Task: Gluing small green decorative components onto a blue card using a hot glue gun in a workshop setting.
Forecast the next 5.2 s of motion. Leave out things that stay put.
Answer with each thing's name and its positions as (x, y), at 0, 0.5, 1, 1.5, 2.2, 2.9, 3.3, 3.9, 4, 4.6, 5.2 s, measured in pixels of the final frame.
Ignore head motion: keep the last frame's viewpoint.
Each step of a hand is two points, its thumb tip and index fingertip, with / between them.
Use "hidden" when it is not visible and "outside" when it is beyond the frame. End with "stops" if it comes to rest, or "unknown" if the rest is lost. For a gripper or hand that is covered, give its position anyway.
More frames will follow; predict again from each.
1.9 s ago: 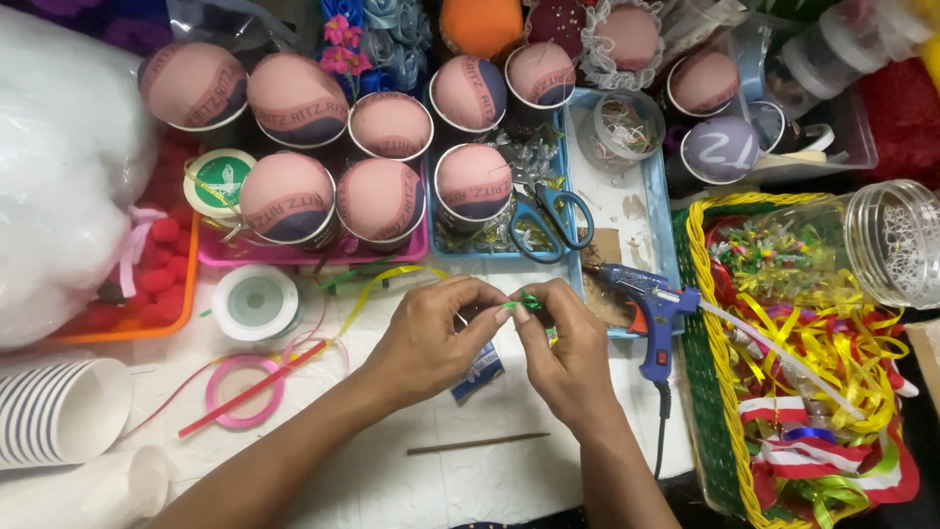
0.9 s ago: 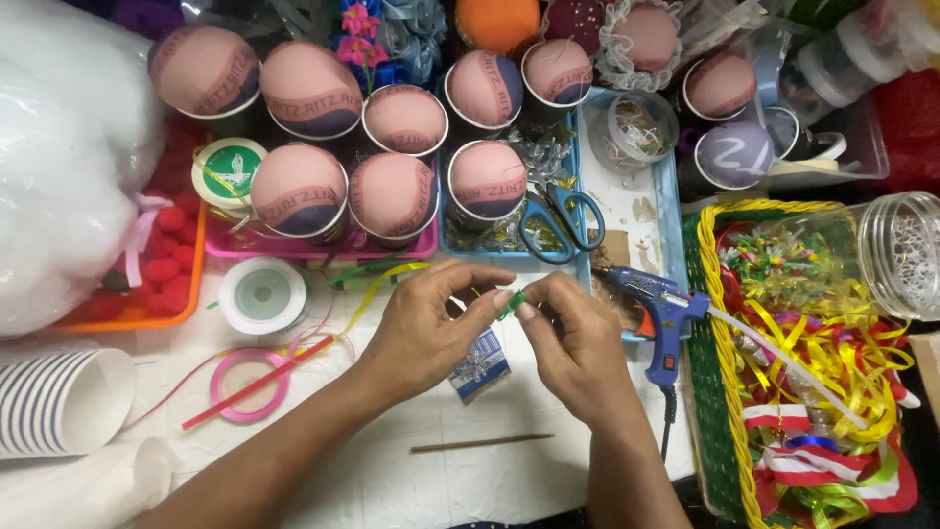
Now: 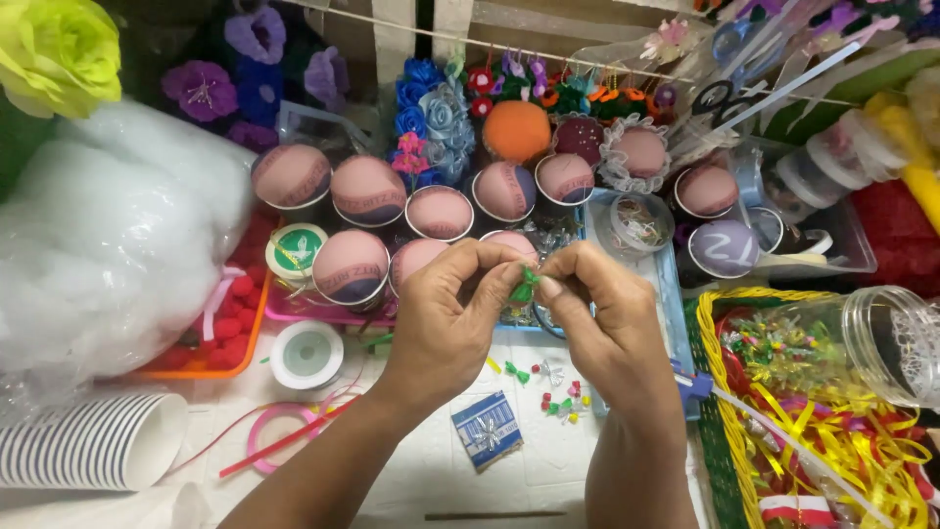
small green ribbon bow cluster: (524, 285) (519, 275) (521, 272) (525, 273) (520, 273) (513, 274) (510, 272) (509, 266) (512, 270) (511, 259) (514, 258)
left hand: (515, 264)/(531, 270) (506, 259)/(527, 254) (514, 270)/(522, 270) (515, 273)/(522, 276) (509, 267)/(509, 275) (501, 264)/(503, 278) (495, 256)/(506, 270) (495, 257)/(505, 267) (503, 255)/(512, 271) (508, 260)/(509, 265) (515, 255)/(515, 268)
right hand: (549, 276)/(534, 291) (536, 269)/(522, 284) (535, 276)/(536, 282) (536, 275)/(535, 272) (532, 275)/(531, 277) (532, 267)/(527, 275) (530, 256)/(517, 253) (530, 257)/(517, 262) (537, 256)/(524, 263) (532, 261)/(521, 274) (528, 263)/(523, 278)

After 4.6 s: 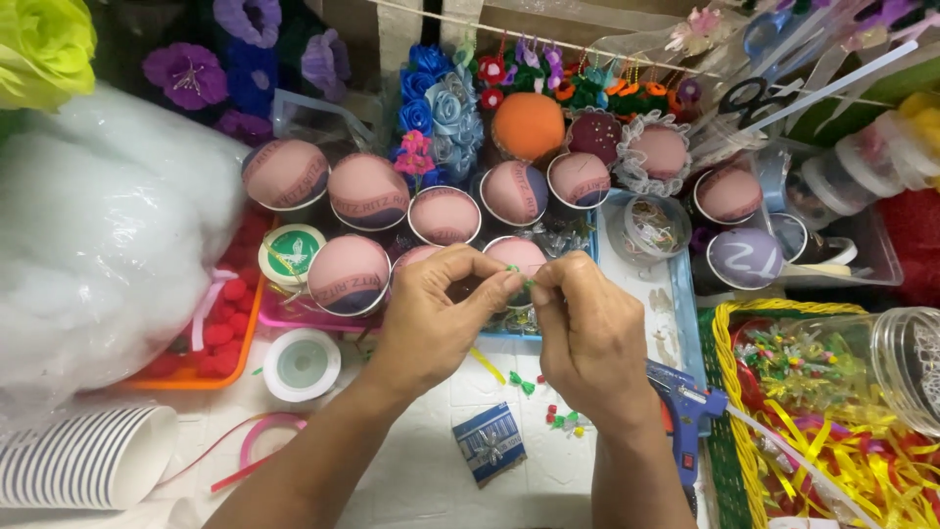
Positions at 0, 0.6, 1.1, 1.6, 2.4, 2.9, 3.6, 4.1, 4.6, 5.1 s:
small green ribbon bow cluster: (521, 276) (525, 274) (519, 270) (528, 275) (531, 285) (526, 281) (529, 300) (526, 313) (522, 312) (516, 295)
left hand: (519, 276)/(519, 282) (526, 271)/(525, 284) (507, 260)/(510, 273) (521, 270)/(520, 280) (527, 282)/(524, 302) (526, 288)/(529, 300) (519, 309)/(517, 323) (518, 327)/(513, 341) (511, 324)/(514, 330) (508, 304)/(507, 304)
right hand: (545, 280)/(533, 294) (541, 282)/(535, 297) (512, 291)/(507, 294) (538, 295)/(528, 310) (541, 303)/(536, 310) (538, 298)/(534, 315) (541, 314)/(534, 325) (544, 312)/(536, 329) (549, 298)/(530, 297) (540, 304)/(534, 319)

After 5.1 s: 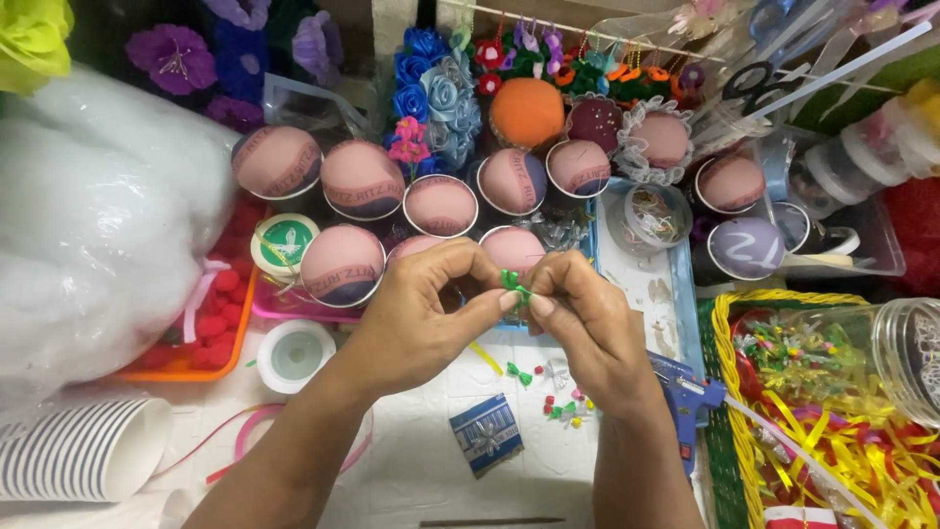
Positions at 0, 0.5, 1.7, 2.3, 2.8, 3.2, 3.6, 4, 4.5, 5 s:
small green ribbon bow cluster: (514, 287) (516, 287) (517, 296) (522, 300) (530, 292) (524, 281) (519, 279) (517, 265) stops
left hand: (506, 295)/(505, 296) (510, 299)/(507, 303) (511, 283)/(519, 290) (517, 286)/(518, 298) (519, 286)/(530, 281) (523, 290)/(517, 293) (526, 275)/(523, 280) (520, 257)/(520, 254) stops
right hand: (538, 295)/(532, 311) (548, 292)/(527, 282) (533, 300)/(534, 309) (537, 289)/(533, 288) (551, 281)/(543, 294) (548, 282)/(544, 298) (546, 291)/(529, 307) (520, 291)/(510, 285) stops

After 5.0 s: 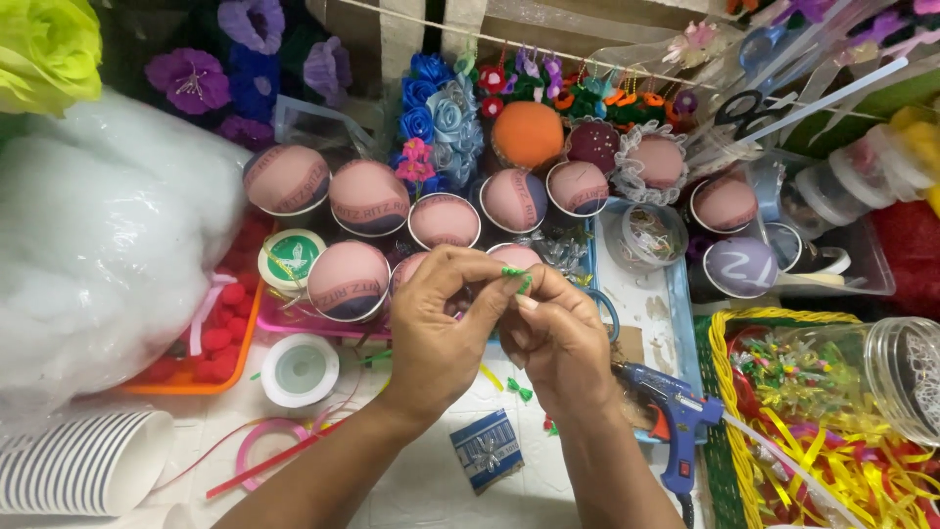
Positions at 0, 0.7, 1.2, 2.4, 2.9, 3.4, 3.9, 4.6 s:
small green ribbon bow cluster: (517, 276) (511, 273) (507, 279) (512, 281) (511, 281) (518, 279) (521, 279) (522, 302)
left hand: (521, 278)/(517, 270) (514, 268)/(514, 268) (507, 282)/(497, 280) (514, 272)/(517, 268) (510, 271)/(512, 272) (517, 280)/(520, 277) (519, 290)/(502, 298) (513, 313)/(503, 317)
right hand: (521, 302)/(514, 306) (524, 301)/(519, 310) (517, 308)/(513, 315) (512, 307)/(505, 315) (534, 297)/(516, 298) (537, 297)/(520, 300) (536, 300)/(535, 303) (548, 306)/(526, 293)

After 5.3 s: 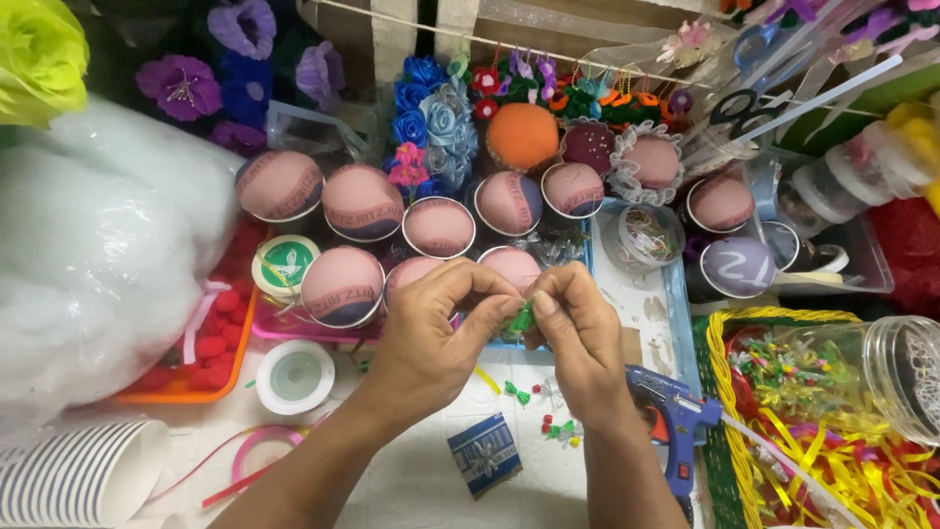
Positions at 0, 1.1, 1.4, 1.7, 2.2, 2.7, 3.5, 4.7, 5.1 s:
small green ribbon bow cluster: (521, 314) (519, 297) (521, 287) (524, 303) (524, 300) (529, 303) (527, 310) (528, 317) (530, 319)
left hand: (516, 298)/(517, 306) (515, 292)/(517, 300) (531, 307)/(531, 293) (517, 304)/(522, 313) (519, 300)/(524, 312) (515, 296)/(515, 311) (525, 308)/(530, 329) (509, 331)/(521, 343) (513, 322)/(528, 323)
right hand: (540, 296)/(534, 311) (527, 307)/(517, 310) (537, 299)/(526, 313) (536, 311)/(527, 329) (535, 311)/(522, 321) (527, 324)/(525, 335) (527, 325)/(522, 342) (530, 330)/(522, 345) (534, 331)/(522, 344)

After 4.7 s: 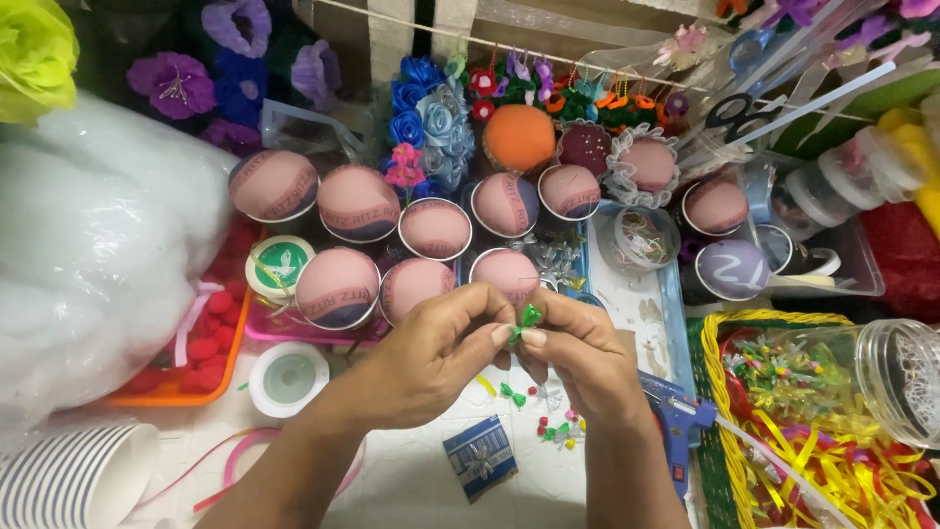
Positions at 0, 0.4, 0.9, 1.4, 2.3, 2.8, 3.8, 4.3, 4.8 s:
small green ribbon bow cluster: (524, 320) (527, 322) (521, 322) (518, 320) (517, 304) (516, 304) (509, 300) (509, 297) (550, 362)
left hand: (506, 334)/(517, 346) (510, 325)/(524, 326) (515, 315)/(525, 299) (514, 315)/(515, 310) (503, 306)/(509, 305) (509, 308)/(513, 307) (508, 292)/(513, 299) (510, 289)/(513, 289) (549, 369)/(551, 360)
right hand: (527, 333)/(518, 348) (531, 334)/(519, 347) (518, 330)/(508, 346) (532, 322)/(518, 328) (534, 314)/(523, 319) (537, 312)/(524, 311) (527, 317)/(513, 329) (544, 306)/(519, 300) (558, 386)/(546, 389)

